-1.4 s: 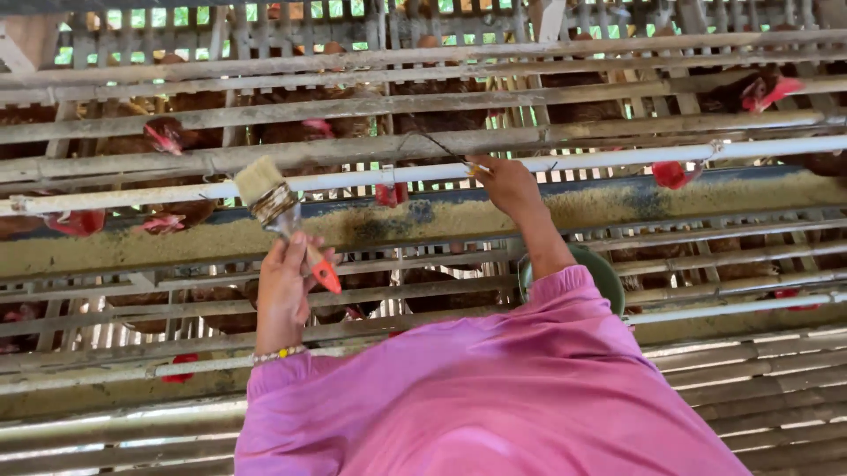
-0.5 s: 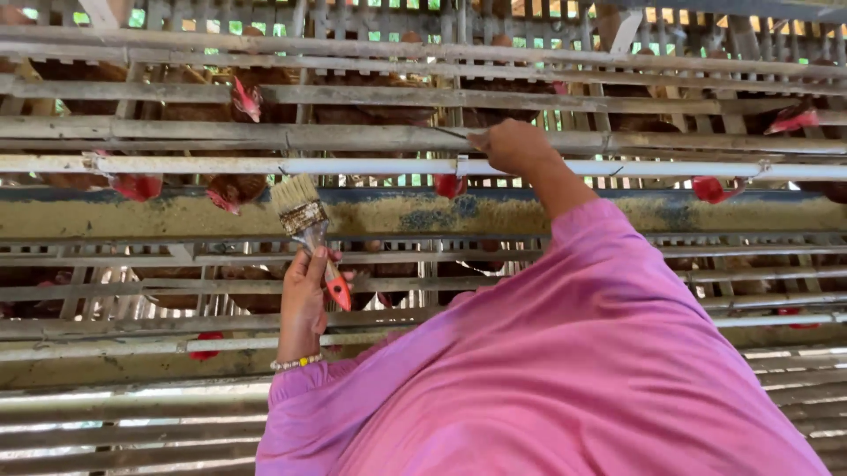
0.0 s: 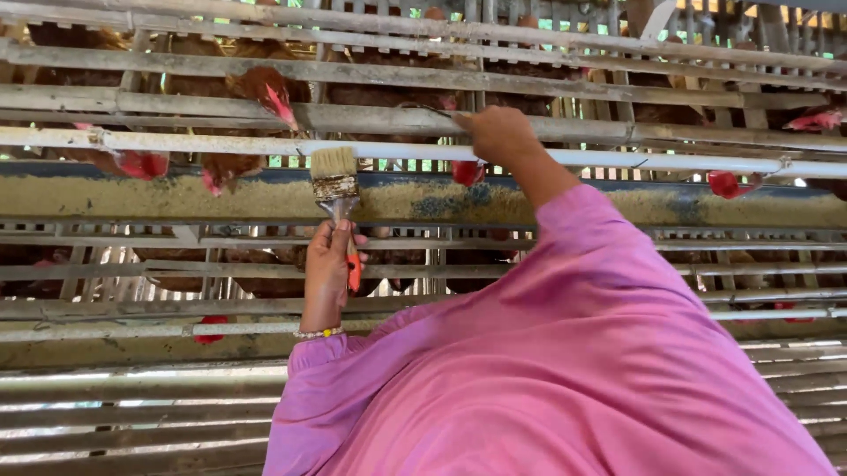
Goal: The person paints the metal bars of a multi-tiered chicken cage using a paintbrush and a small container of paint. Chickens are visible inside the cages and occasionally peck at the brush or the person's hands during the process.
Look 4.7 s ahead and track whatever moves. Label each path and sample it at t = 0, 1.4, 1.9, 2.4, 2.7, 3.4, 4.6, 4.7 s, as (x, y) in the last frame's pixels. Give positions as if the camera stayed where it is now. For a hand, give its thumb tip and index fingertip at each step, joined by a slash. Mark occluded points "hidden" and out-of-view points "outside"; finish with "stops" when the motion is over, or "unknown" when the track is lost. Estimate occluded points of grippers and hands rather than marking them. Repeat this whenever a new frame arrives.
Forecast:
paintbrush with orange-tipped handle: (339, 209) (359, 243) (356, 244) (340, 256) (342, 251) (337, 244) (317, 236) (314, 229)
yellow-handled wire roller frame: (457, 116) (389, 115) (454, 121) (496, 109) (479, 136) (393, 117) (480, 119) (480, 116)
left hand: (344, 222)/(352, 228) (361, 257)/(370, 259) (360, 260)/(369, 263) (343, 273)/(353, 275) (343, 268)/(354, 272) (339, 261)/(350, 263) (317, 255)/(328, 257) (314, 248)/(326, 251)
right hand: (479, 139)/(457, 127) (406, 124)/(372, 116) (481, 131)/(445, 124) (513, 124)/(496, 102) (488, 143)/(477, 134) (402, 133)/(391, 129) (490, 135)/(479, 121) (480, 148)/(473, 108)

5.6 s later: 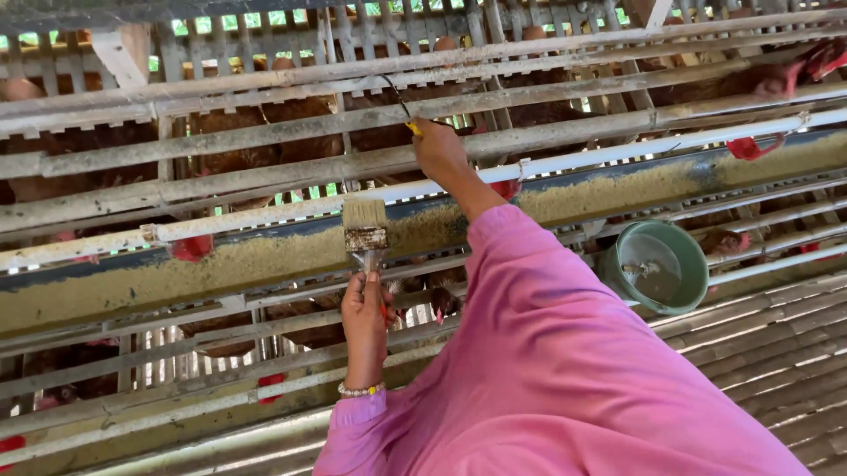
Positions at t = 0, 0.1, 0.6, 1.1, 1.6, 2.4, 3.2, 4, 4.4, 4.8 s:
paintbrush with orange-tipped handle: (367, 254) (363, 246) (375, 239) (402, 239) (417, 244) (432, 245) (455, 193) (462, 182) stops
yellow-handled wire roller frame: (412, 124) (423, 123) (475, 111) (497, 110) (511, 106) (471, 105) (503, 100) (524, 92) (522, 92) (508, 90)
left hand: (371, 275)/(381, 272) (366, 267)/(376, 265) (379, 258)/(387, 258) (408, 258)/(417, 258) (423, 263)/(431, 261) (437, 264)/(445, 263) (460, 213)/(465, 210) (467, 200)/(467, 198) (468, 198)/(478, 205) (468, 198)/(479, 203)
right hand: (411, 138)/(408, 124) (424, 137)/(421, 122) (478, 124)/(472, 108) (503, 120)/(495, 106) (518, 118)/(510, 101) (478, 115)/(470, 103) (510, 108)/(503, 90) (531, 102)/(520, 85) (534, 98)/(518, 79) (532, 102)/(504, 83)

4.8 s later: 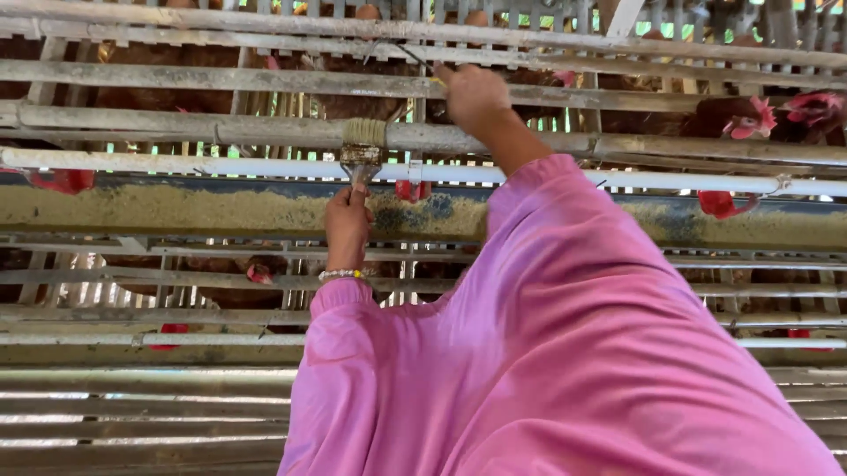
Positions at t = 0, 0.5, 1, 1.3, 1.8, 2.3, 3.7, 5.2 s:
paintbrush with orange-tipped handle: (361, 169) (361, 170) (363, 170) (363, 169) (362, 167) (364, 169) (324, 172) (320, 167)
yellow-handled wire roller frame: (437, 75) (432, 83) (430, 78) (454, 85) (481, 57) (470, 59) (460, 59) (483, 97)
left hand: (359, 186)/(372, 195) (359, 188)/(374, 195) (361, 187)/(375, 193) (361, 186)/(372, 189) (360, 184)/(373, 192) (362, 187)/(374, 192) (319, 188)/(333, 199) (315, 187)/(329, 196)
right hand: (460, 95)/(437, 66) (438, 92)/(430, 75) (439, 89)/(435, 73) (460, 92)/(451, 71) (505, 70)/(486, 47) (486, 63)/(473, 50) (469, 79)/(449, 51) (482, 116)/(480, 93)

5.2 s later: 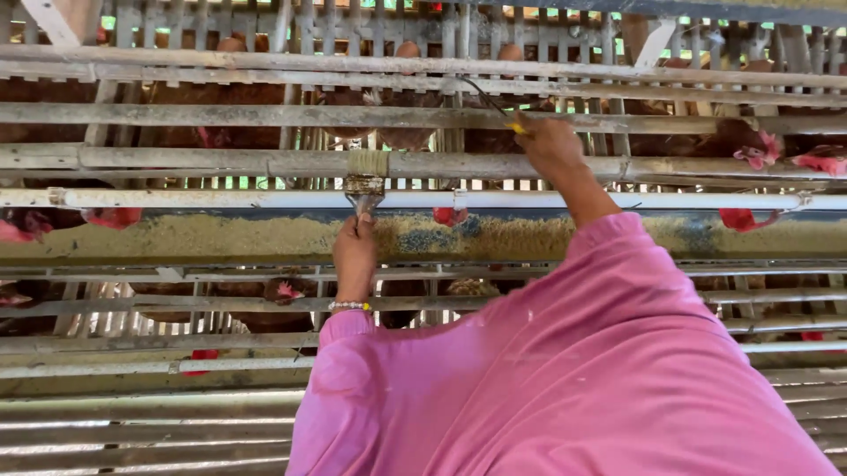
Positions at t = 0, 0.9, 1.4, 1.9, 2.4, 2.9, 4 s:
yellow-handled wire roller frame: (515, 126) (515, 147) (551, 135) (572, 121) (534, 109) (540, 118) (500, 121)
right hand: (515, 143)/(511, 121) (520, 161)/(523, 142) (561, 153)/(551, 132) (581, 136)/(567, 113) (546, 121)/(522, 96) (545, 137)/(539, 118) (506, 134)/(495, 112)

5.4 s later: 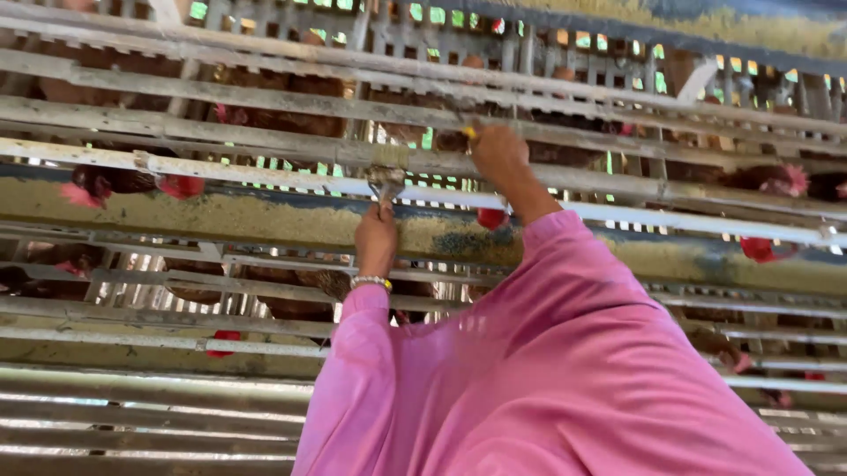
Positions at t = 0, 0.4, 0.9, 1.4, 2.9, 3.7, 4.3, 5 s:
paintbrush with orange-tipped handle: (385, 186) (384, 189) (303, 195) (282, 199) (302, 201) (351, 197) (356, 202) (275, 207)
yellow-handled wire roller frame: (468, 130) (423, 126) (405, 138) (406, 166) (405, 190) (491, 212) (537, 190) (393, 171)
left hand: (393, 210)/(393, 217) (379, 207)/(379, 210) (301, 217)/(307, 222) (279, 219)/(283, 223) (305, 219)/(311, 230) (346, 221)/(353, 234) (351, 217)/(345, 219) (270, 230)/(288, 239)
right hand: (478, 142)/(482, 144) (428, 135)/(428, 117) (415, 161)/(400, 143) (411, 182)/(397, 157) (415, 220)/(411, 190) (490, 233)/(496, 225) (540, 191)/(543, 191) (398, 180)/(397, 164)

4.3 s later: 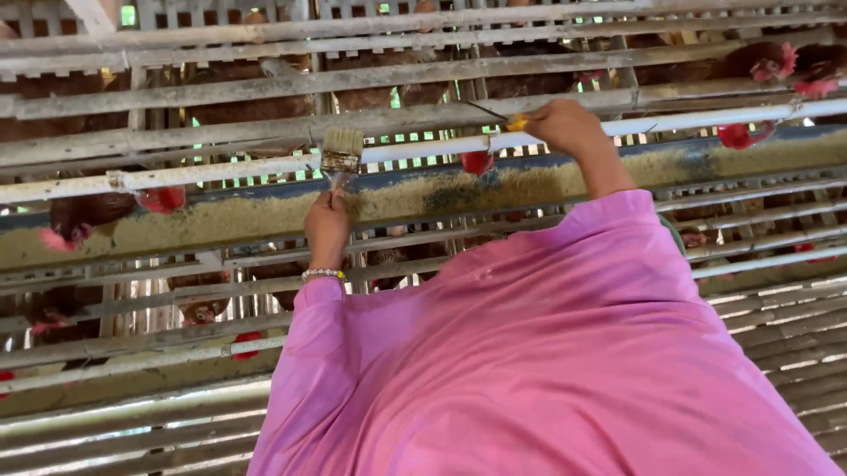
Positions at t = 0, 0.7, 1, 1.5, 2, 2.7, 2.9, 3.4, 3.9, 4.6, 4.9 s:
paintbrush with orange-tipped handle: (339, 176) (261, 199) (197, 180) (199, 155) (201, 205) (191, 215) (189, 213) (177, 202) (214, 184) (248, 175) (252, 177)
yellow-handled wire roller frame: (513, 124) (368, 136) (321, 125) (299, 134) (334, 126) (247, 132) (229, 140) (213, 200) (230, 194) (258, 179) (252, 179)
left hand: (338, 191)/(332, 196) (262, 222)/(282, 228) (209, 204)/(220, 214) (209, 178)/(208, 180) (212, 227)/(227, 231) (193, 236)/(211, 239) (196, 234)/(211, 236) (224, 209)/(239, 221) (231, 203)/(258, 214) (258, 189)/(285, 191) (255, 189)/(281, 196)
right hand: (516, 124)/(520, 124) (375, 144)/(370, 128) (325, 129)/(327, 116) (308, 150)/(304, 127) (345, 135)/(339, 124) (251, 138)/(249, 125) (239, 151)/(232, 133) (230, 227)/(239, 213) (253, 218)/(248, 222) (290, 217)/(292, 205) (293, 193)/(295, 185)

